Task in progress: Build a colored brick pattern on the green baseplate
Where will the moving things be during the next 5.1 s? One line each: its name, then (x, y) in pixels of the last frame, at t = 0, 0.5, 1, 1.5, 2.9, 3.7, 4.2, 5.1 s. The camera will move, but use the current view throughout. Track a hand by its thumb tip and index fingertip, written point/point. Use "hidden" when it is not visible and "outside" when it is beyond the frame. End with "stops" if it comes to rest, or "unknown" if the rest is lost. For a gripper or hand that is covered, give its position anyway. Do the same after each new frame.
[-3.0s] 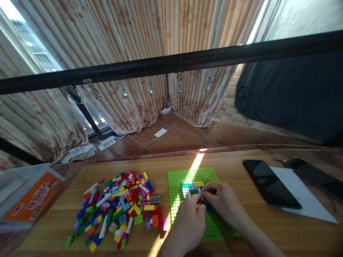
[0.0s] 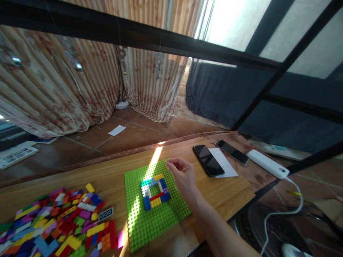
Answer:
right hand: (167, 163)/(167, 166) (166, 164)/(166, 167) (167, 163)/(167, 165) (151, 180)/(151, 182) (120, 220)/(117, 217) (120, 232)/(115, 230) (116, 233)/(107, 231) (117, 230)/(108, 231)

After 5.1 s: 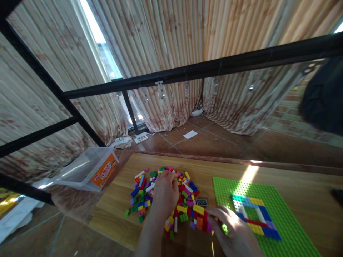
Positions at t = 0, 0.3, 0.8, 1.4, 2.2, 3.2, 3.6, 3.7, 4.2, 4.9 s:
narrow yellow brick: hidden hidden hidden (245, 199) (247, 206) (247, 205) (249, 207) stops
left hand: (174, 182)/(179, 177) (191, 175)/(188, 168) (187, 174)/(190, 169) (247, 196)/(249, 191) (229, 192)/(230, 188) (239, 199)/(240, 196) (239, 200)/(239, 196) (238, 200)/(239, 195) (239, 200)/(240, 195) (234, 194)/(237, 191)
right hand: (213, 218)/(204, 213) (217, 219)/(209, 216) (232, 220)/(224, 221) (258, 204)/(245, 203) (256, 206)/(252, 212) (256, 206)/(252, 211) (264, 202)/(257, 203) (263, 203)/(258, 202) (260, 204)/(257, 204) (264, 199)/(260, 199)

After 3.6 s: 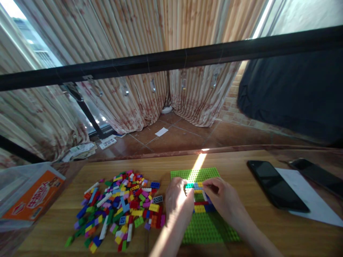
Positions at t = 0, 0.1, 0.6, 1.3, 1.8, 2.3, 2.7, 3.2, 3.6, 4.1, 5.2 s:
narrow yellow brick: hidden hidden hidden hidden hidden hidden hidden hidden (137, 181) (184, 191) (198, 199)
left hand: (189, 189)/(190, 186) (188, 189)/(189, 185) (188, 190)/(190, 185) (184, 185)/(187, 181) (132, 177)/(136, 174) (109, 201)/(118, 191) (122, 192)/(127, 187) (133, 190)/(136, 191) (138, 182)/(141, 184) (182, 194)/(184, 192) (189, 195)/(194, 198)
right hand: (206, 186)/(202, 188) (205, 187)/(203, 187) (204, 188)/(202, 189) (206, 183)/(204, 184) (205, 178)/(206, 177) unknown

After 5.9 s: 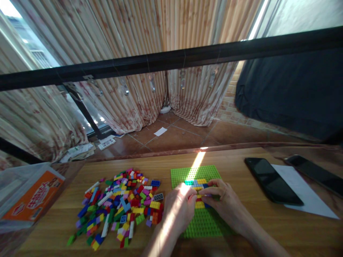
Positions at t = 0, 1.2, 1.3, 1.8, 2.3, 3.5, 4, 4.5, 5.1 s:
left hand: (194, 196)/(197, 199) (196, 197)/(194, 205) (195, 197)/(195, 205) (195, 197)/(198, 202) (194, 198)/(197, 203) (174, 183)/(177, 181) (167, 180)/(171, 178) (141, 175)/(144, 172) (131, 184)/(136, 181)
right hand: (205, 196)/(200, 194) (206, 194)/(204, 196) (206, 194)/(204, 196) (206, 194)/(204, 196) (206, 193)/(205, 196) (203, 215)/(192, 183) (202, 206)/(192, 182) (195, 189)/(193, 179) (157, 200)/(156, 198)

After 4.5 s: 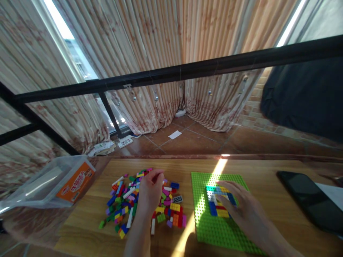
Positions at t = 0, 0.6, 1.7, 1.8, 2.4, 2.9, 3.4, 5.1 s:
left hand: (163, 175)/(165, 172) (153, 181)/(158, 179) (195, 197)/(203, 194) (198, 197)/(205, 194) (207, 197)/(211, 192) (209, 205)/(214, 197) (209, 206)/(215, 200) (208, 207)/(217, 202)
right hand: (218, 196)/(215, 185) (178, 201)/(176, 198) (199, 188)/(201, 203) (205, 187)/(209, 205) (229, 187)/(228, 196) (219, 194)/(221, 204) (218, 196)/(220, 206) (215, 196)/(226, 208)

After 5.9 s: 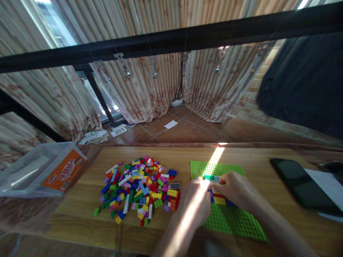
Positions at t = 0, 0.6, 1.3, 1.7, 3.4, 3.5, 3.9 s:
left hand: (207, 193)/(214, 190) (208, 193)/(216, 187) (207, 197)/(216, 187) (208, 195)/(214, 186) (140, 191)/(150, 178) (141, 191)/(152, 178) (144, 187)/(148, 183)
right hand: (212, 184)/(223, 195) (224, 178)/(225, 187) (227, 172)/(229, 184) (225, 173)/(229, 186) (214, 168)/(213, 173) (213, 168)/(211, 173) (210, 170)/(209, 173)

